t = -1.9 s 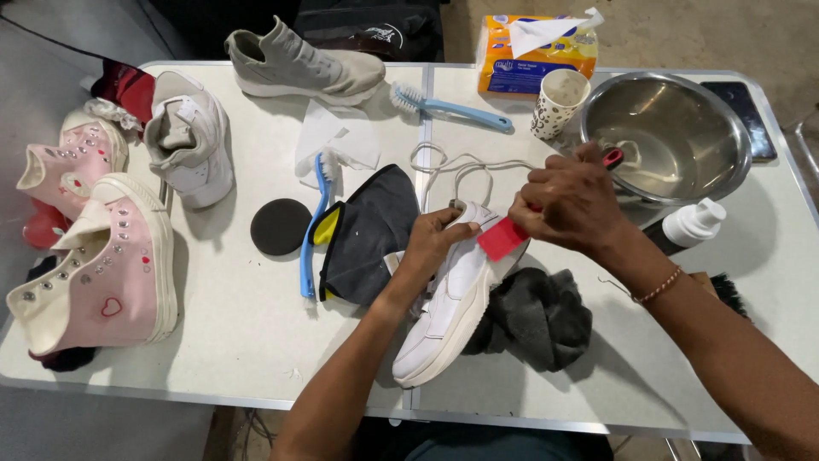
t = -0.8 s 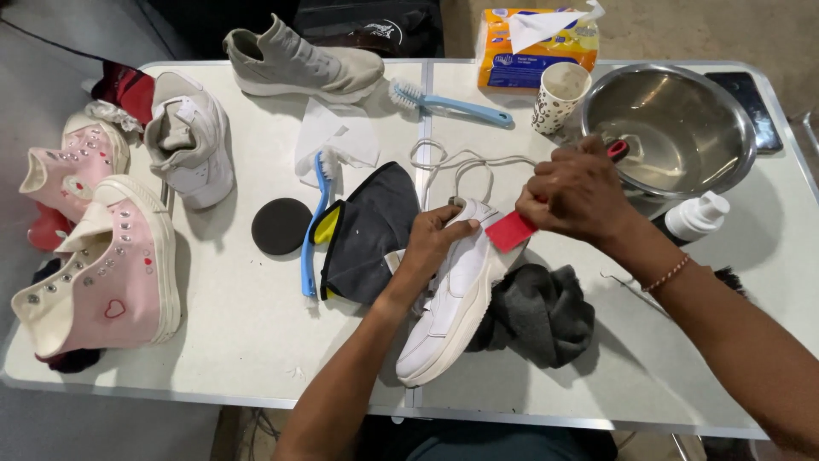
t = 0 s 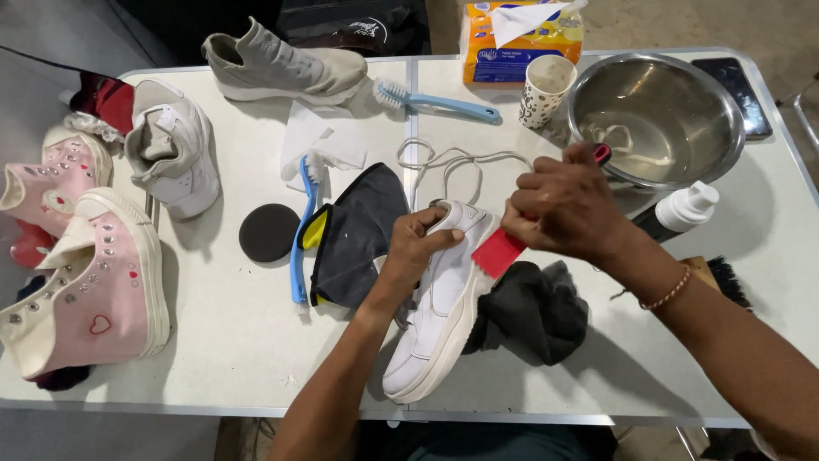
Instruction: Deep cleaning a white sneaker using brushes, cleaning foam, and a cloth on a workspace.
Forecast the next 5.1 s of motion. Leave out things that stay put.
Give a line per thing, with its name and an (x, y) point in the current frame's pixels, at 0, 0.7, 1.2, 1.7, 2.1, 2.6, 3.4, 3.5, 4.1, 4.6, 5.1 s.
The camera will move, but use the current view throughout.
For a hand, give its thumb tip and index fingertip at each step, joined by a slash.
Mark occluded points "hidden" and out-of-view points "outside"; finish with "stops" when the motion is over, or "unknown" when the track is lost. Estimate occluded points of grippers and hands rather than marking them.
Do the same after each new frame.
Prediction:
white sneaker with cream sole: (442, 305) (446, 306) (445, 304) (445, 296) (450, 300) (452, 297) (440, 312) (441, 312) (458, 298) (463, 295) (464, 270)
red and black brush: (507, 245) (533, 233) (547, 214) (528, 201) (525, 195) (566, 210) stops
dark gray cloth: (534, 314) (534, 314) (534, 314) (534, 314) (534, 314) (530, 304) (509, 244) (512, 247) (493, 339) (535, 384) (668, 302)
left hand: (458, 230)/(454, 224) (466, 245)/(461, 236) (449, 248)/(445, 241) (440, 241)/(436, 234) (454, 233)/(452, 225) (460, 228)/(443, 233) (466, 232)/(463, 227) (470, 235)/(466, 230) (479, 238)/(456, 244) (457, 216)/(440, 224) (416, 233)/(418, 218)
right hand: (522, 203)/(533, 217) (544, 194)/(564, 219) (552, 184)/(568, 214) (539, 176)/(552, 209) (523, 214)/(533, 196) (504, 338)/(511, 286) (500, 255)/(515, 233) (504, 261)/(519, 239) (445, 419)/(446, 363) (527, 415)/(521, 375) (528, 349)/(548, 291)

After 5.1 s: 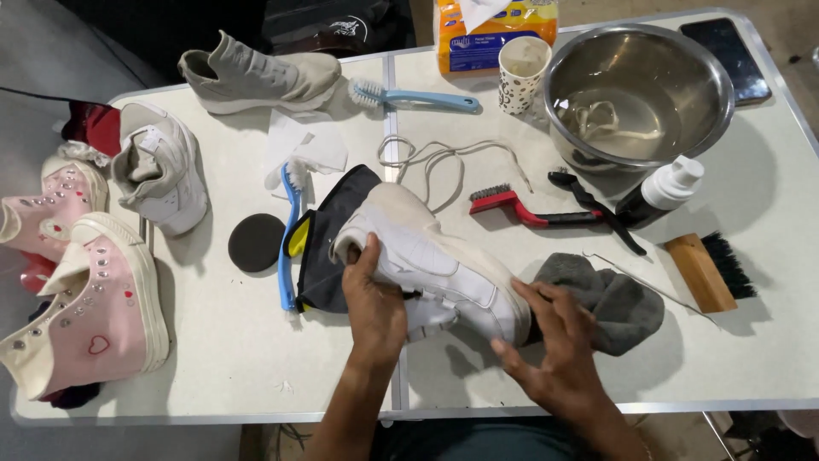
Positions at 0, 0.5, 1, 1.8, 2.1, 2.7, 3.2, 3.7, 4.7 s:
white sneaker with cream sole: (433, 269) (434, 297) (439, 279) (452, 270) (443, 265) (443, 265) (441, 265) (447, 259) (447, 259)
black foam bottle with white pump: (658, 192) (658, 192) (658, 192) (657, 201) (591, 238) (596, 230) (587, 228) (606, 256) (434, 344)
left hand: (374, 236)/(379, 221) (385, 302)/(390, 273) (424, 308)/(429, 291) (469, 329)/(465, 296) (463, 321)/(447, 280) (501, 347)/(475, 290) (500, 351)/(473, 291) (499, 388)/(497, 347) (450, 346)/(417, 295)
right hand: (499, 345)/(515, 284) (502, 301)/(493, 254) (533, 244)/(563, 196) (623, 203)/(682, 189) (564, 246)/(598, 217) (559, 243)/(603, 201) (549, 248)/(582, 215) (560, 269)/(622, 229) (440, 369)/(450, 325)

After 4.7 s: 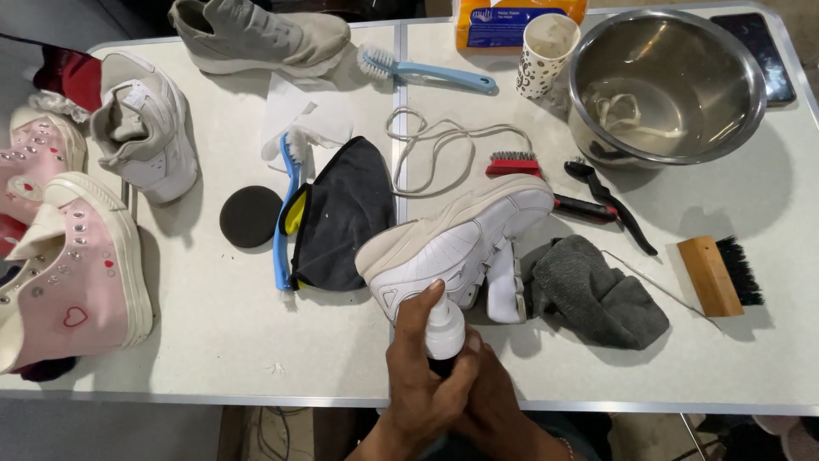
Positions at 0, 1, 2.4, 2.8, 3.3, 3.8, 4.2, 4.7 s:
black foam bottle with white pump: (443, 336) (430, 328) (394, 347) (386, 350) (417, 328) (441, 310) (437, 305) (441, 309)
left hand: (469, 342)/(440, 287) (464, 319)/(416, 249) (419, 324)/(392, 288) (409, 329)/(379, 297) (445, 332)/(437, 270) (456, 322)/(458, 260) (451, 308)/(452, 263) (455, 323)/(458, 269)
right hand: (446, 361)/(459, 315) (405, 405)/(435, 332) (381, 419)/(410, 327) (382, 422)/(400, 332) (394, 433)/(418, 404) (401, 426)/(392, 397) (402, 433)/(398, 405) (435, 396)/(426, 374)

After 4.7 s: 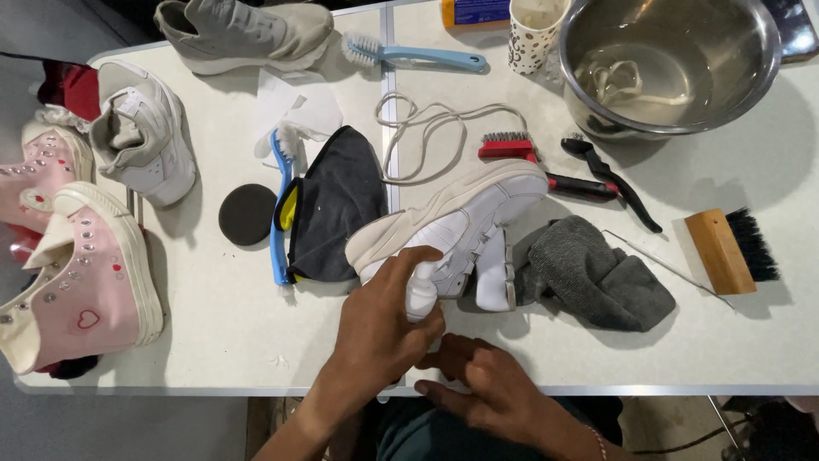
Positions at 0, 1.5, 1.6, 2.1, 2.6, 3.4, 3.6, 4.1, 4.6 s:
black foam bottle with white pump: (420, 301) (425, 331) (420, 338) (369, 178) (418, 112) (403, 102) (392, 93) (410, 72) (423, 58)
light blue brush with round head: (415, 54) (415, 54) (415, 54) (415, 54) (415, 54) (405, 56) (410, 3) outside (720, 19)
left hand: (436, 314)/(437, 259) (462, 336)/(438, 231) (464, 343)/(447, 235) (419, 176)/(393, 86) (449, 120)/(439, 99) (429, 113)/(410, 78) (418, 101)/(399, 67) (436, 80)/(417, 46) (448, 66)/(424, 37)
right hand: (421, 387)/(415, 365) (433, 131)/(464, 154) (434, 130)/(467, 152) (441, 119)/(440, 136) (466, 63)/(453, 58) (436, 77)/(439, 68) (437, 35)/(445, 46) (547, 64)/(518, 50) (736, 75)/(735, 72)

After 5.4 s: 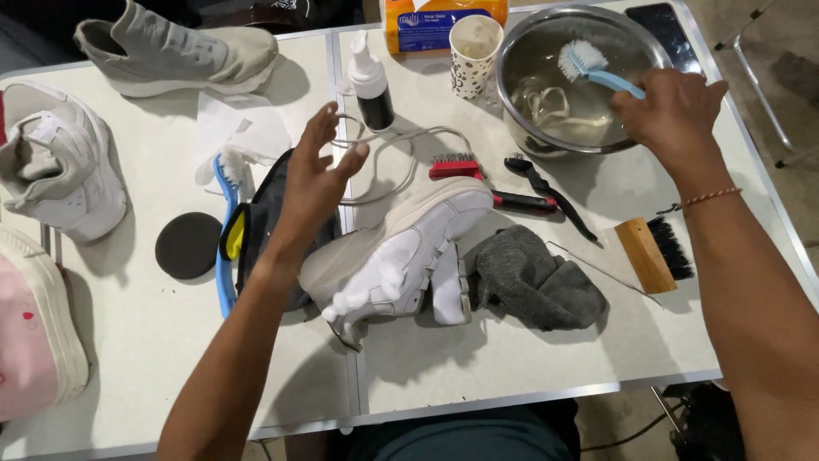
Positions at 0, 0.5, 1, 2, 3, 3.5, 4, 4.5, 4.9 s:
white sneaker with cream sole: (399, 256) (399, 256) (396, 254) (409, 258) (411, 262) (416, 253) (410, 257) (418, 255) (418, 253)
light blue brush with round head: (610, 79) (606, 86) (613, 77) (558, 151) (485, 255) (435, 297) (445, 256) (442, 278) (426, 306)
left hand: (365, 146)/(334, 103) (311, 292)/(283, 251) (318, 300)/(306, 269) (346, 288)/(343, 268) (352, 286)/(340, 265) (344, 284)/(342, 266) (318, 284)/(348, 260) stops
right hand: (623, 98)/(630, 114) (618, 105)/(638, 130) (626, 103)/(632, 112) (589, 174)/(586, 179) (488, 258)/(524, 274) (421, 303)/(467, 298) (439, 260)/(472, 256) (435, 288)/(466, 275) (416, 311)/(451, 307)

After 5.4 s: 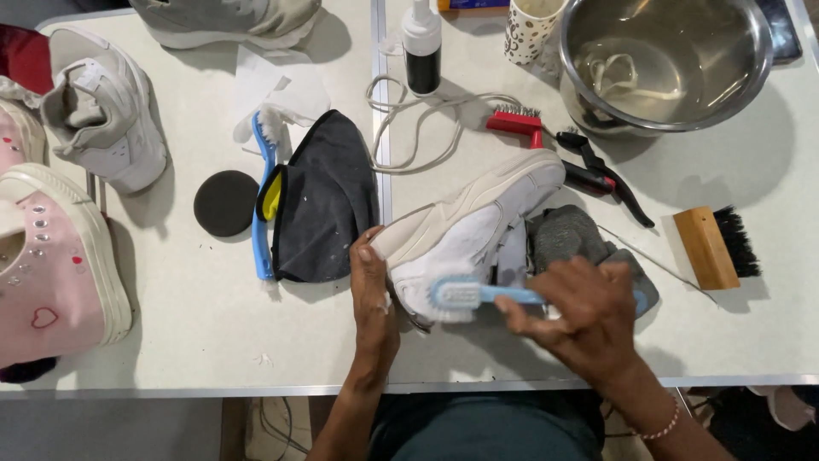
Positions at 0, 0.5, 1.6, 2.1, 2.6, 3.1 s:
white sneaker with cream sole: (463, 233) (462, 235) (458, 226) (449, 228) (449, 226) (451, 219)
light blue brush with round head: (509, 296) (533, 264) (502, 284) (519, 256) (524, 243) (524, 231)
left hand: (361, 251)/(384, 229) (408, 242)/(384, 227) (387, 233)/(373, 215) (434, 327)/(423, 285) (421, 283)/(456, 260) (378, 239)/(430, 196)
right hand: (507, 305)/(528, 296) (532, 275)/(559, 289) (508, 291)/(534, 307) (525, 264)/(558, 298) (530, 247)/(569, 280) (531, 240)/(557, 272)

